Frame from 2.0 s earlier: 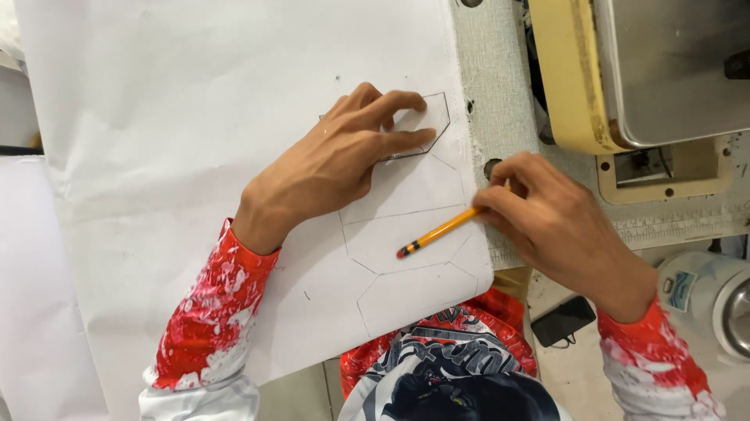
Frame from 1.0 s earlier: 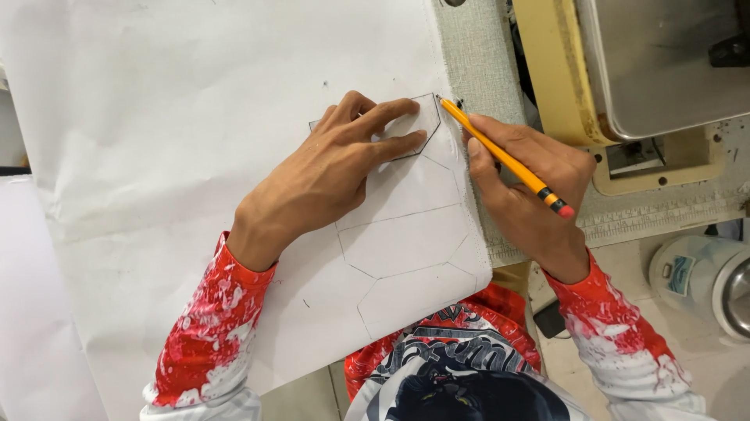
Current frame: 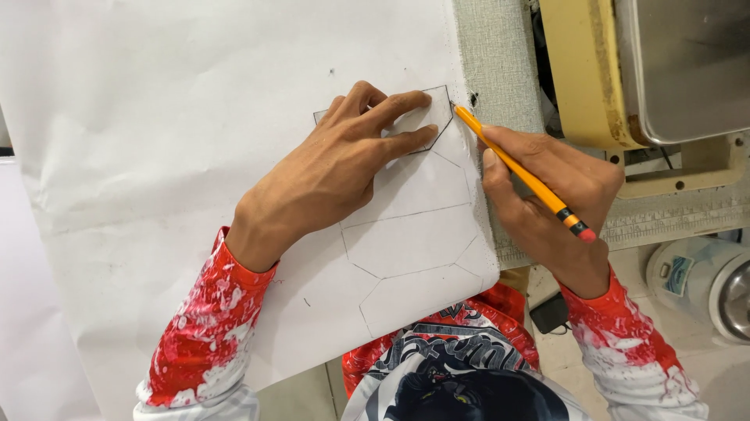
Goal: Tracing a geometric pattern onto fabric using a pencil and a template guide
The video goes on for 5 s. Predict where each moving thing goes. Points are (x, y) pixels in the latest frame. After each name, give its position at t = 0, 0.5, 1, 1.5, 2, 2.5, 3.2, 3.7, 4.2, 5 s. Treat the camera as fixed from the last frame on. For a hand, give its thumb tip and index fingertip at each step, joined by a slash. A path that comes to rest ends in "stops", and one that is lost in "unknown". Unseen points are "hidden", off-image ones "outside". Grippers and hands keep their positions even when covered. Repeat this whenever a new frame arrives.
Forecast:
yellow pencil with red eraser: (521, 171) (516, 161) (522, 158) (534, 169) (510, 154) (524, 186) (516, 177) (526, 189) (496, 228) (498, 232)
right hand: (492, 147)/(487, 129) (485, 140)/(479, 119) (490, 132)/(485, 112) (498, 136)/(494, 136) (476, 128)/(482, 119) (490, 155)/(491, 153) (483, 148)/(487, 143) (494, 161)/(497, 157) (462, 194)/(465, 195) (460, 200)/(462, 201)

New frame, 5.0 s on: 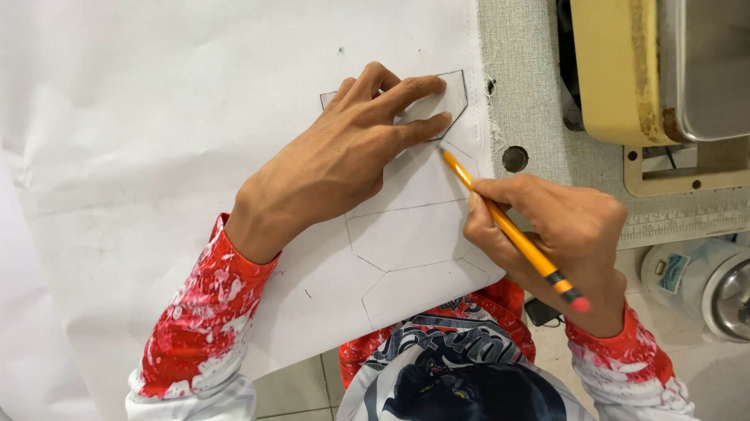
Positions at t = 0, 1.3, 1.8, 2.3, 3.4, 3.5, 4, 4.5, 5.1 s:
yellow pencil with red eraser: (513, 228) (537, 56) (416, 30) (419, 28) (419, 25) (425, 22) (484, 3) (523, 9) (533, 18)
left hand: (370, 141)/(446, 121) (460, 191)/(442, 116) stops
right hand: (474, 193)/(476, 194) (486, 53)/(464, 11) (373, 49)/(363, 50) (373, 44)/(366, 53) (375, 44)/(365, 51) (378, 43)/(371, 49) (429, 23)/(420, 42) (475, 30)/(480, 52) (489, 39)/(492, 52)

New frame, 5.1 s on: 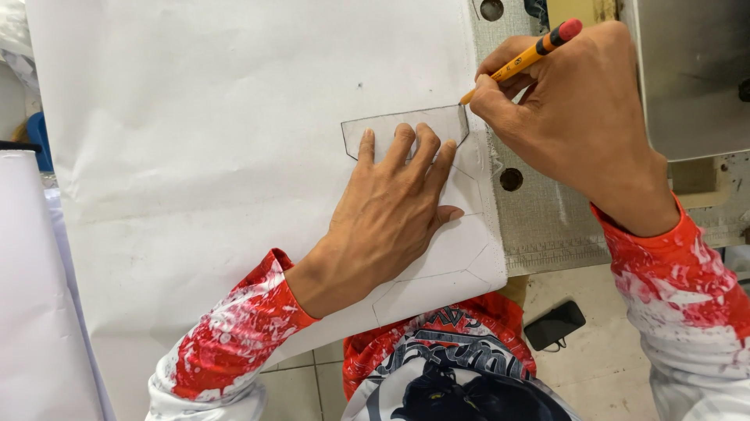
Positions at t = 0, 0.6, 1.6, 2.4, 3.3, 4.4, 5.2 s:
yellow pencil with red eraser: (520, 63) (529, 73) (439, 146) (391, 155) (382, 149) (358, 138) (291, 55)
left hand: (462, 212)/(446, 141) (463, 213)/(446, 143) (373, 148)/(399, 108) (371, 134)/(379, 117) (364, 129)/(372, 115) (357, 150)/(354, 102) (286, 33)/(305, 57)
right hand: (485, 79)/(487, 89) (480, 61)/(476, 56) (424, 143)/(414, 149) (414, 149)/(405, 157) (413, 148)/(387, 160) (410, 147)/(381, 156) (425, 136)/(357, 157)

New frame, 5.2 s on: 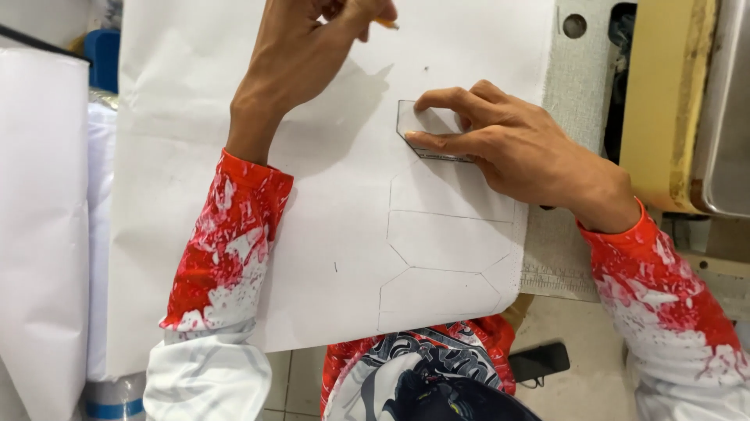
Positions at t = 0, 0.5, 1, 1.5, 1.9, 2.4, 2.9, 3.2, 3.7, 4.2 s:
yellow pencil with red eraser: (377, 18) (356, 175) (371, 176) (371, 180) (370, 200) (370, 168) (366, 185) (346, 191) (363, 188) (384, 205)
left hand: outside/(389, 23) (390, 137)/(390, 122) (402, 133)/(402, 123) (401, 139)/(403, 133) (401, 155)/(403, 153) (403, 125)/(404, 127) (400, 146)/(404, 146) (403, 159)/(403, 166) (405, 150)/(402, 160) (409, 158)/(401, 176)

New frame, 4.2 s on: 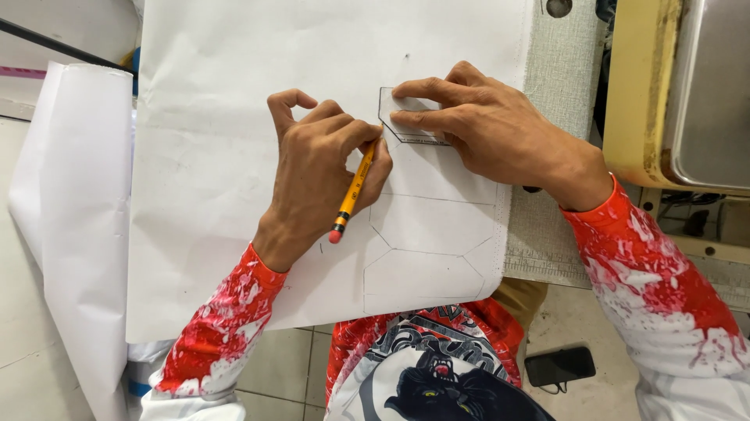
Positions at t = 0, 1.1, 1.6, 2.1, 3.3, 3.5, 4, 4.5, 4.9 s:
yellow pencil with red eraser: (357, 185) (373, 198) (294, 79) (304, 90) (396, 28) (358, 26) (368, 30) (363, 39) (386, 56)
clear template with black outline: (439, 118) (439, 118) (439, 118) (456, 73) (453, 98) (451, 108) (443, 105) (438, 107) (436, 108)
large white fabric sheet: (325, 127) (325, 127) (325, 127) (325, 127) (324, 159) (311, 164) stops
left hand: (381, 139)/(373, 157) (399, 157)/(388, 178) (341, 45)/(344, 33) (336, 62)/(338, 49) (437, 45)/outside (418, 90)/outside (415, 102)/outside (412, 103)/outside (425, 113)/(430, 19)
right hand: (448, 122)/(394, 121) (439, 125)/(395, 119) (439, 126)/(396, 121) (432, 81)/(444, 42) (447, 95)/(499, 74) (451, 105)/(501, 88) (461, 102)/(470, 76) stops

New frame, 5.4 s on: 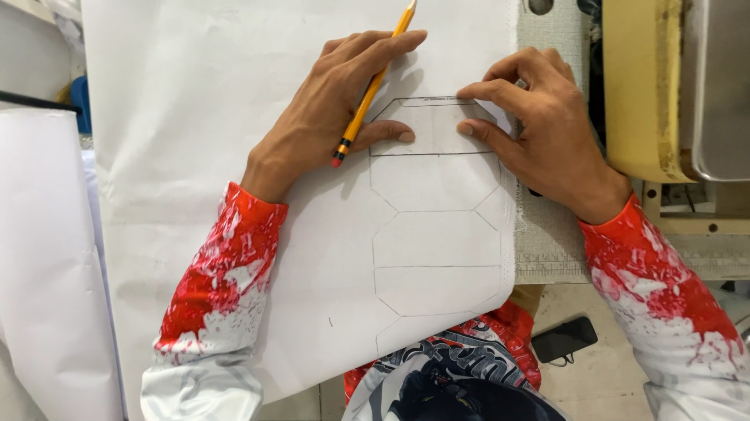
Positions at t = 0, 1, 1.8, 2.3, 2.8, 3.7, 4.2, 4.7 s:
yellow pencil with red eraser: (375, 83) (424, 60) (478, 167) (476, 162) (463, 133) (464, 151) (480, 159) (480, 160)
clear template with black outline: (434, 126) (431, 127) (421, 143) (421, 144) (426, 138) stops
left hand: (423, 135)/(421, 39) (415, 137)/(400, 56) (402, 147)/(412, 127) (399, 145)/(405, 128) (405, 136)/(409, 118) (398, 143)/(408, 126) (390, 158)/(395, 141) (388, 161)/(393, 144)
right hand: (457, 121)/(463, 91) (469, 53)/(456, 44) (474, 155)/(468, 124) (469, 155)/(467, 125) (486, 125)/(471, 106) (484, 136)/(472, 113) (484, 140)/(474, 116) (495, 138)/(473, 119)

